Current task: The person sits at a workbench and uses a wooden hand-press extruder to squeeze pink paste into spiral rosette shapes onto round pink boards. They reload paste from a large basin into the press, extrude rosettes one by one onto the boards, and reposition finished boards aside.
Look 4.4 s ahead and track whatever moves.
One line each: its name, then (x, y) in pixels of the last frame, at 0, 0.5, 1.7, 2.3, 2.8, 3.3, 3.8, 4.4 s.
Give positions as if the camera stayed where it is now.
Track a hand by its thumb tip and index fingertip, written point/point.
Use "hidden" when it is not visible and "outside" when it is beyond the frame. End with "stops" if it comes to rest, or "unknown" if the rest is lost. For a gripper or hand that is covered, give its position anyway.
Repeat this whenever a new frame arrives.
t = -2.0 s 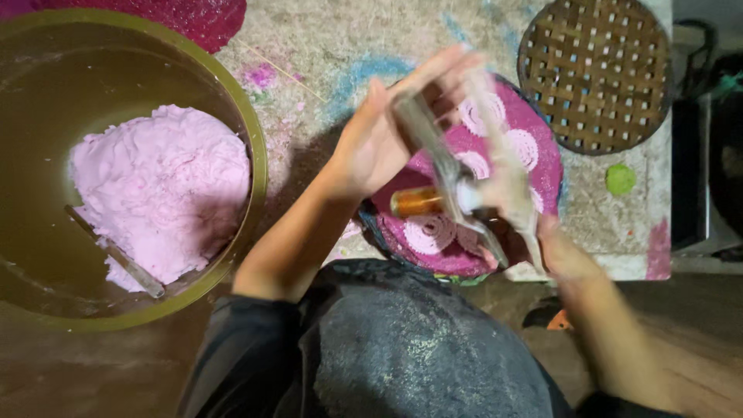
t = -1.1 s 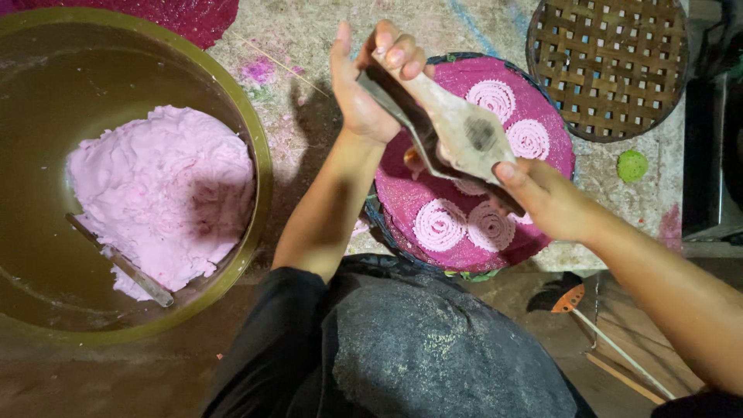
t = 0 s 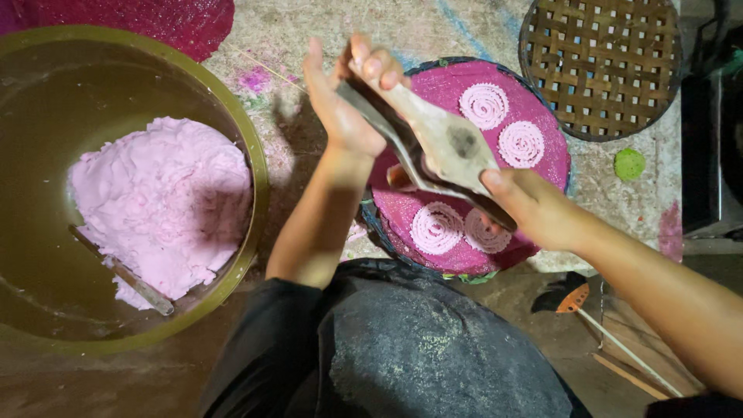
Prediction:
wooden hand-press extruder: (445, 146) (447, 131) (498, 148) (502, 165) (546, 156) (588, 190) (592, 203) (497, 128)
left hand: (313, 43)/(354, 66) (323, 17)/(365, 42) (401, 36)/(432, 61) (436, 169)/(445, 140) (439, 197)/(436, 182) (416, 150)/(415, 152) (415, 153)/(421, 154) outside/(444, 28)
right hand: (494, 174)/(490, 221) (492, 159)/(487, 197) (541, 169)/(533, 211) (545, 197)/(522, 227) (582, 204)/(526, 201) (620, 239)/(554, 215) (622, 254)/(568, 219) (538, 145)/(521, 195)

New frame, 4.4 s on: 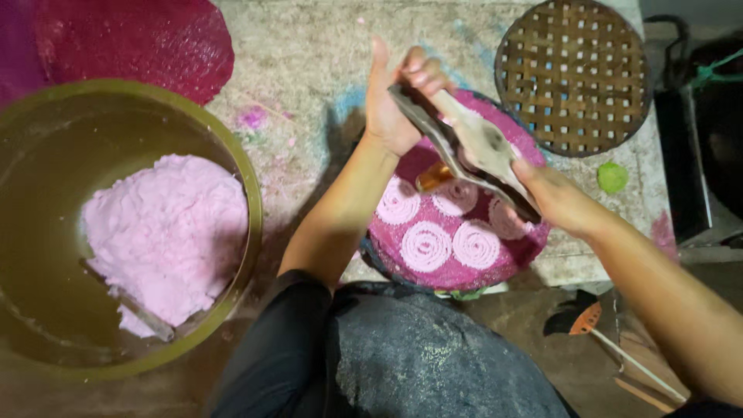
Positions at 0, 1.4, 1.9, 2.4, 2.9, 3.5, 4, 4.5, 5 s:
wooden hand-press extruder: (476, 149) (470, 108) (472, 116) (449, 120) (487, 94) (497, 85) (534, 127) (589, 184) (609, 208)
left hand: (371, 35)/(416, 63) (362, 25)/(393, 53) (368, 37)/(395, 61) (348, 41)/(375, 63) outside/(428, 13) (438, 115)/(439, 90) (397, 142)/(401, 126) (377, 176)/(398, 165) (375, 167)/(391, 147)
right hand: (517, 162)/(508, 211) (508, 127)/(509, 147) (511, 138)/(513, 165) (484, 141)/(483, 174) (520, 122)/(507, 131) (514, 109)/(512, 142) (556, 166)/(515, 182) (596, 223)/(550, 219) (606, 245)/(561, 233)

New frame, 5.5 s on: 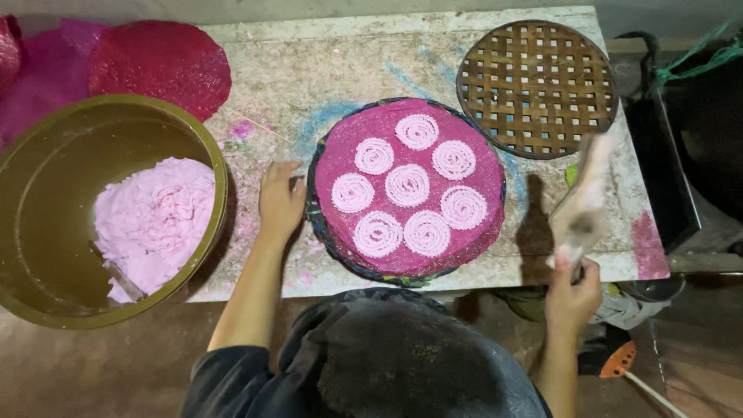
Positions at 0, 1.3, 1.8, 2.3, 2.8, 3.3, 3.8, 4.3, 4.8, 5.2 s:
wooden hand-press extruder: (578, 218) (533, 230) (533, 230) (533, 230) (533, 230) (523, 241) (346, 274) (151, 348) (71, 271) (26, 261)
round magenta mat with rosettes: (409, 187) (412, 189) (414, 191) (519, 99) (534, 88) stops
left hand: (301, 179)/(301, 158) (335, 170)/(330, 149) (329, 164)/(341, 147) (456, 43)/(472, 10) (359, 137)/(348, 109) (339, 230)/(318, 204) (368, 283)/(378, 246) (191, 328)/(204, 310) (163, 284)/(179, 252) (167, 273)/(172, 256)
right hand: (562, 252)/(569, 262) (481, 159)/(491, 155) (496, 163)/(502, 162) (621, 39)/(632, 37) (547, 207)/(570, 179) (517, 278)/(547, 264) (399, 312)/(400, 257) (202, 356)/(238, 312) (168, 183)/(142, 184) (122, 226)/(98, 213)

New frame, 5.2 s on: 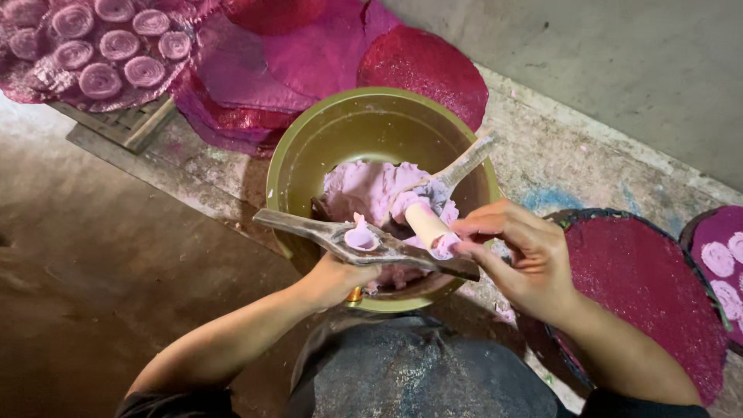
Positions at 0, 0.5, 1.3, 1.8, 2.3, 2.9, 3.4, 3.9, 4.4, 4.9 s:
wooden hand-press extruder: (383, 236) (365, 216) (321, 192) (321, 194) (331, 194) (340, 200) (335, 177) (342, 182) (336, 174) (346, 187)
flat metal paste knife: hidden hidden hidden hidden (439, 263) (419, 222) (413, 193) (406, 200) (409, 190) (386, 196)
left hand: (377, 269)/(386, 256) (371, 246)/(371, 232) (322, 205)/(298, 168) (322, 204)/(294, 165) (339, 209)/(316, 163) (357, 217)/(355, 200) (354, 197)/(342, 164) (363, 194)/(360, 182) (349, 185)/(341, 150) (353, 202)/(348, 161)
right hand: (462, 247)/(460, 228) (436, 228)/(436, 219) (358, 252)/(362, 247) (391, 233)/(386, 223) (469, 273)/(451, 265) (470, 243)/(447, 226) (483, 222)/(462, 204) (466, 215)/(445, 203) (481, 211)/(461, 193) (423, 219)/(407, 201)

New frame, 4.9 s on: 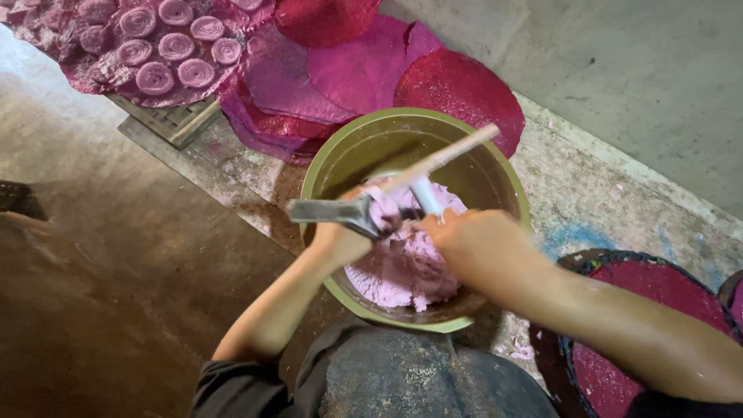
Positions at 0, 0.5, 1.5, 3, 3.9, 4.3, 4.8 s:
wooden hand-press extruder: (377, 203) (355, 161) (515, 289) (650, 377) (679, 376) (701, 383) (706, 401)
flat metal paste knife: (416, 216) hidden hidden (377, 269) stops
left hand: (380, 218)/(380, 177) (358, 176)/(352, 152) (486, 318)/(499, 283) (592, 260)/(600, 274) (617, 241)/(635, 262) (634, 249)/(657, 270) (627, 262)/(650, 286)
right hand: (452, 243)/(437, 224) (423, 256)/(415, 229) (641, 311)/(624, 244) outside outside outside outside

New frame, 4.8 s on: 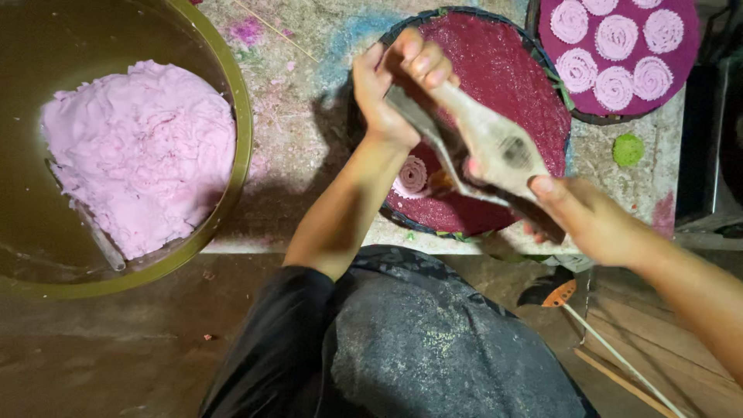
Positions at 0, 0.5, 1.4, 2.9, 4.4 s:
wooden hand-press extruder: (490, 157) (452, 166) (514, 131) (444, 87) (442, 76)
left hand: (373, 43)/(405, 60) (332, 44)/(365, 65) (439, 145)/(453, 128) outside/(364, 4) outside
right hand: (541, 180)/(528, 228) (501, 191)/(493, 241) (553, 171)/(523, 196) (483, 106)/(486, 148) (486, 99)/(487, 149)

